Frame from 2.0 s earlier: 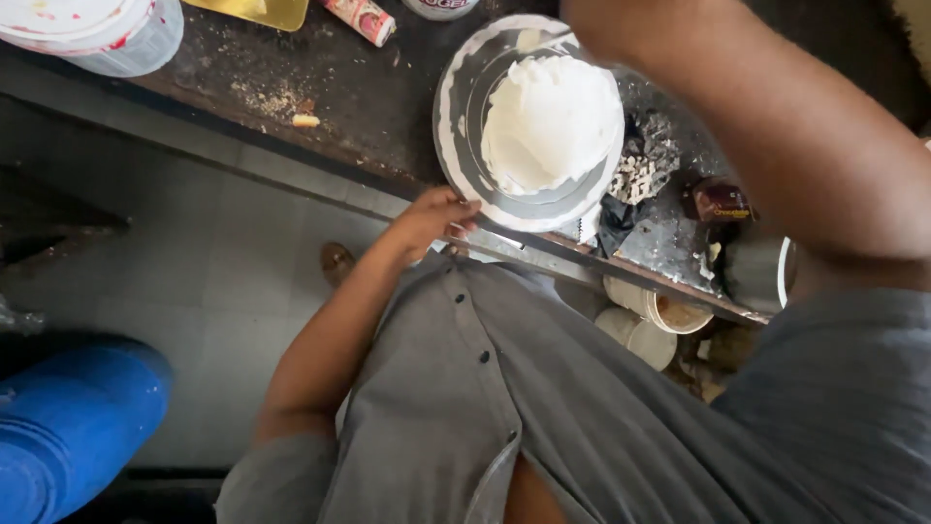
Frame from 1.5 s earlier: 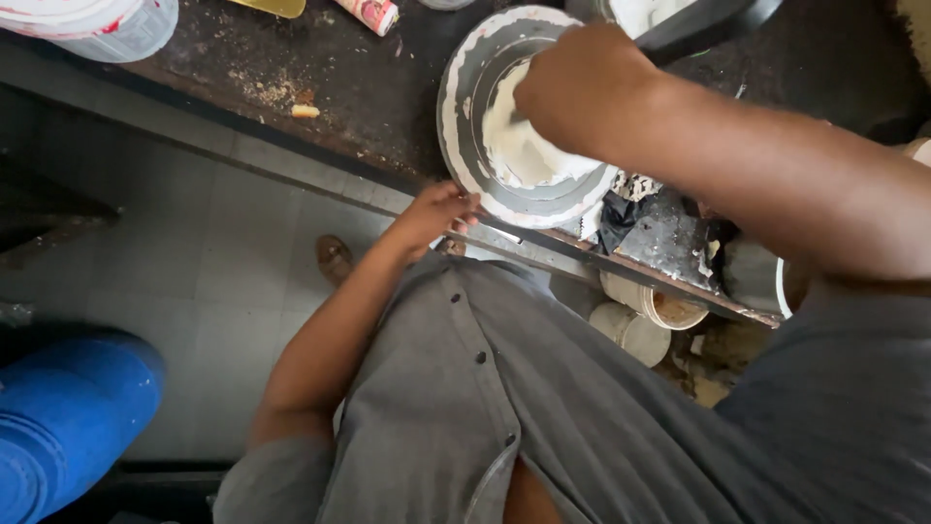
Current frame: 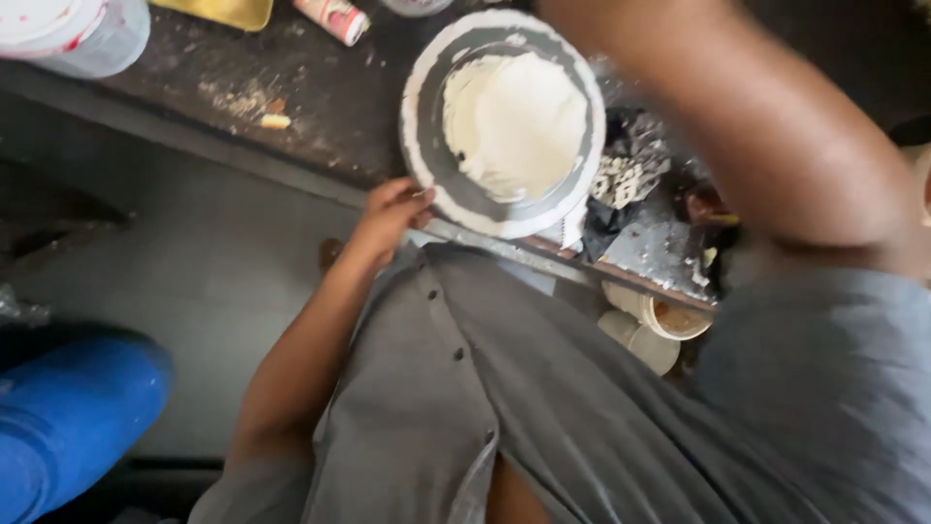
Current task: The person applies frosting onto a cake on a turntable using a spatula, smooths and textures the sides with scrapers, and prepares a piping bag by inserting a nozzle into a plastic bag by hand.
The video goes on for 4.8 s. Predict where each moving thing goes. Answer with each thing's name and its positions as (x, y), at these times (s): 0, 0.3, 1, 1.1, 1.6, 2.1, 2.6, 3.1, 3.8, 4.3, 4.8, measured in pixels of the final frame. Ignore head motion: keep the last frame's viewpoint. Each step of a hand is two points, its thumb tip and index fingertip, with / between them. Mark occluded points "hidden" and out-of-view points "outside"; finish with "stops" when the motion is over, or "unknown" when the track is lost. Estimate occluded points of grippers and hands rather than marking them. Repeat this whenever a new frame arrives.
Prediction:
round metal cake turntable: (503, 125) (490, 131) (482, 132) (484, 131) (499, 124) (496, 122) (496, 125) (499, 123) (499, 123) (501, 122) (502, 115)
white frosted cake: (514, 124) (507, 123) (507, 123) (507, 123) (507, 123) (507, 123) (482, 108) (499, 93) (497, 94) (506, 92) (507, 95)
black-handled icing spatula: hidden hidden (621, 27) (629, 25) (564, 141) (517, 157) (546, 72) (557, 74) (550, 77) (559, 67) (571, 94)
left hand: (430, 193)/(432, 192) (409, 189)/(410, 186) (395, 173)/(396, 174) (394, 174)/(396, 174) (404, 165)/(406, 166) (412, 169)/(422, 170) (413, 158)/(425, 169) (417, 174)/(437, 164) (426, 197)/(435, 193) (420, 189)/(436, 183) (373, 135)/(437, 137)

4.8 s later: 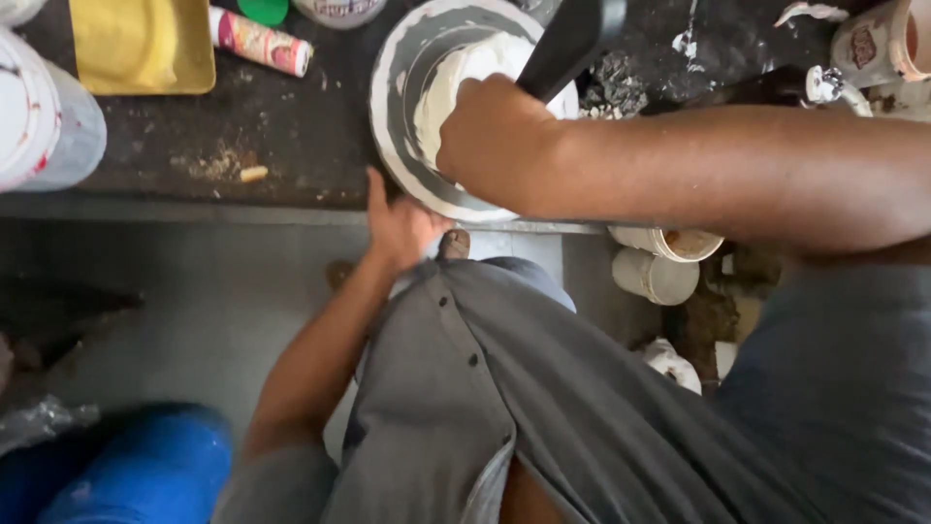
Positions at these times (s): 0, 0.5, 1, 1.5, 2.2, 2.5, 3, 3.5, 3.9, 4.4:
white frosted cake: (473, 87) (467, 83) (467, 94) (486, 97) (489, 91) (485, 106) (486, 110) (474, 106) (464, 85) (476, 85)
black-handled icing spatula: (541, 76) (528, 86) (539, 95) (511, 39) (505, 57) (507, 52) (516, 58) (531, 75) (527, 80) (540, 82)
left hand: (354, 165)/(416, 148) (312, 157)/(395, 136) (320, 167)/(405, 152) (338, 169)/(416, 153) (342, 175)/(426, 170) (336, 175)/(419, 183) (354, 181)/(442, 183) (359, 189)/(445, 191) (299, 157)/(393, 140) (333, 173)/(409, 154)
right hand: (503, 166)/(493, 156) (516, 181)/(500, 171) (518, 184)/(506, 174) (468, 132)/(469, 109) (484, 154)/(473, 151) (488, 139)/(478, 124) (488, 142)/(475, 130) (488, 158)/(480, 150) (509, 172)/(496, 164) (522, 174)/(506, 167)

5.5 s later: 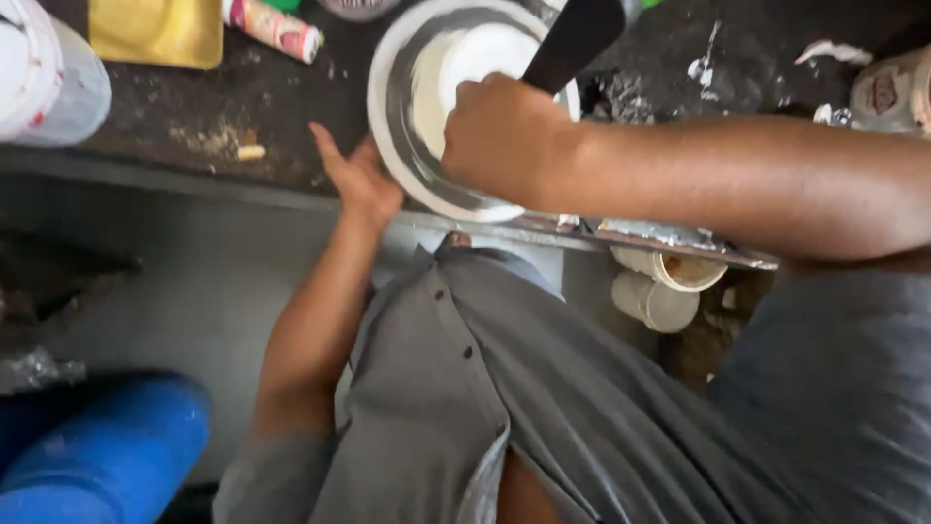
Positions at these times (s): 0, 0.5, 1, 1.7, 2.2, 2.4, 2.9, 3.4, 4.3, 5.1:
white frosted cake: (473, 76) (483, 112) (485, 107) (479, 107) (471, 121) (473, 122) (474, 101) (486, 101) (476, 106) (487, 103)
black-handled icing spatula: (550, 70) (602, 96) (600, 133) (618, 76) (611, 127) (601, 135) (563, 171) (566, 201) (646, 111) (543, 195)
left hand: (324, 125)/(398, 106) (378, 74)/(399, 79) (373, 121)/(391, 121) (373, 130)/(382, 128) (368, 95)/(378, 99) (378, 56)/(389, 67) (366, 172)/(351, 161) (404, 184)/(419, 190) (431, 213)/(432, 211) (397, 172)/(395, 170)
right hand: (505, 162)/(498, 158) (611, 115)/(603, 91) (611, 182)/(620, 149) (620, 126)/(627, 107) (618, 151)/(613, 138) (610, 178)/(622, 144) (567, 203)/(579, 165) (568, 236)/(579, 199) (657, 157)/(657, 122) (531, 205)/(542, 167)

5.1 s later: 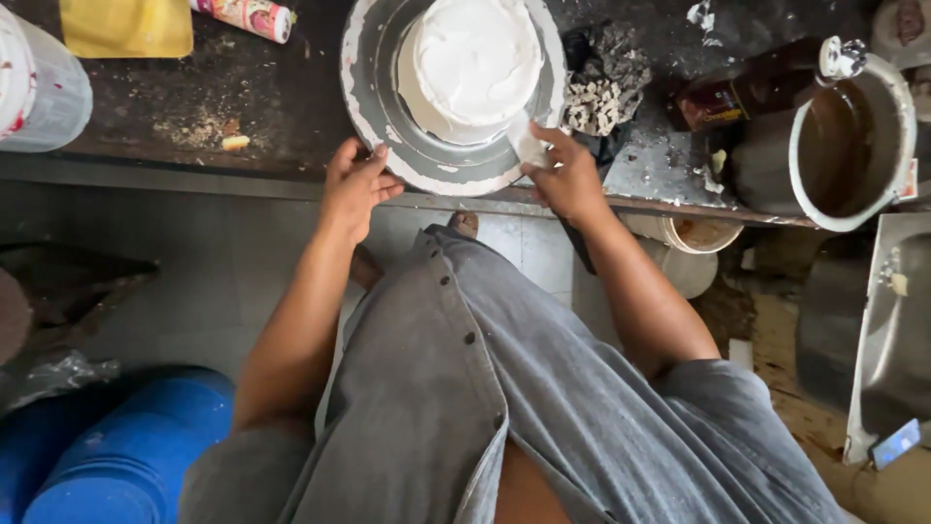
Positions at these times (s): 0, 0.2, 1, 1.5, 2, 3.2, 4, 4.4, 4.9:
white frosted cake: (470, 67) (470, 71) (471, 68) (462, 68) (442, 55) (436, 62) (432, 58) (441, 40) (444, 49)
black-handled icing spatula: (538, 160) (526, 171) (563, 180) (463, 73) (503, 29) (504, 25) (508, 19) stops
left hand: (383, 149)/(382, 147) (386, 151)/(384, 146) (391, 156)/(389, 154) (426, 194)/(433, 183) (315, 152)/(353, 117) (287, 128)/(368, 110) (287, 120)/(362, 120) (335, 120)/(411, 114) (325, 113)/(399, 107)
right hand: (526, 171)/(535, 130) (514, 184)/(520, 140) (581, 212)/(578, 173) (513, 81)/(473, 59) (479, 129)/(472, 114) (475, 125)/(466, 112) (475, 119)/(469, 107) (469, 114)/(463, 102) (475, 119)/(467, 108)

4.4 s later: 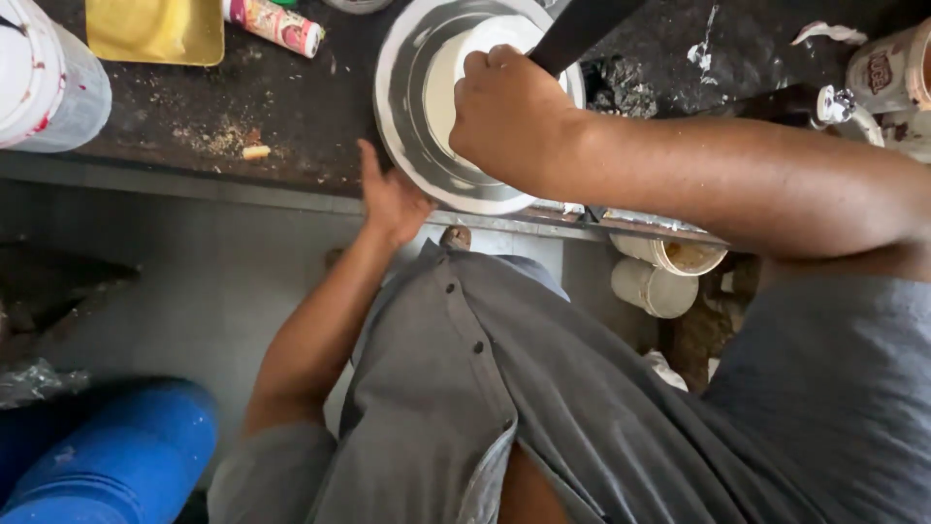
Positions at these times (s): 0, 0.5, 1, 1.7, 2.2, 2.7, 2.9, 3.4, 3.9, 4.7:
white frosted cake: (468, 67) (470, 75) (466, 112) (459, 109) (460, 77) (469, 71) (466, 67) (473, 77) (500, 92) (506, 82)
black-handled icing spatula: (556, 49) (557, 52) (553, 25) (539, 24) (559, 35) (560, 48) (563, 38) (574, 50) outside (644, 87)
left hand: (361, 138)/(433, 135) (351, 131)/(420, 127) (332, 127)/(421, 128) (353, 142)/(448, 155) (355, 148)/(436, 150) (351, 144)/(424, 130) (309, 129)/(405, 110) (345, 139)/(420, 130) (373, 116)/(395, 108) (363, 132)/(375, 118)
right hand: (512, 142)/(505, 130) (518, 147)/(509, 137) (489, 114)/(489, 107) (486, 110)/(481, 100) (508, 131)/(499, 122) (507, 143)/(500, 136) (504, 143)/(505, 132) (510, 146)/(508, 142) outside (645, 123)/(638, 112)

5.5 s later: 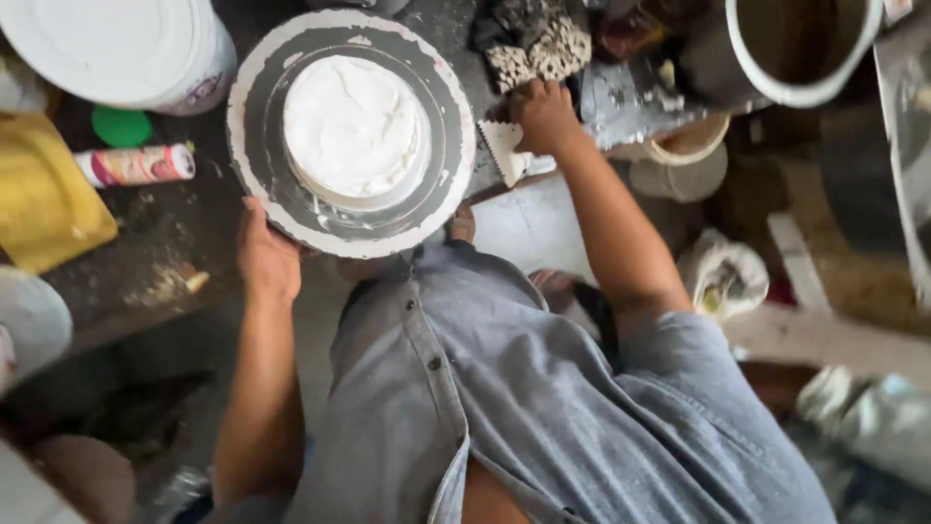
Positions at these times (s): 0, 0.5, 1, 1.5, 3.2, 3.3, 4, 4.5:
white triangular serrated scraper: (503, 150) (574, 40) (532, 55) (536, 106) outside outside outside outside
left hand: (247, 203)/(266, 180) (244, 192)/(268, 175) (242, 211)/(266, 189) (227, 163)/(257, 144) (480, 505)/(470, 502) (478, 513)/(469, 510) outside outside
right hand: (516, 144)/(511, 110) (579, 66)/(582, 44) (522, 97)/(525, 67) (538, 137)/(541, 107) outside outside outside outside

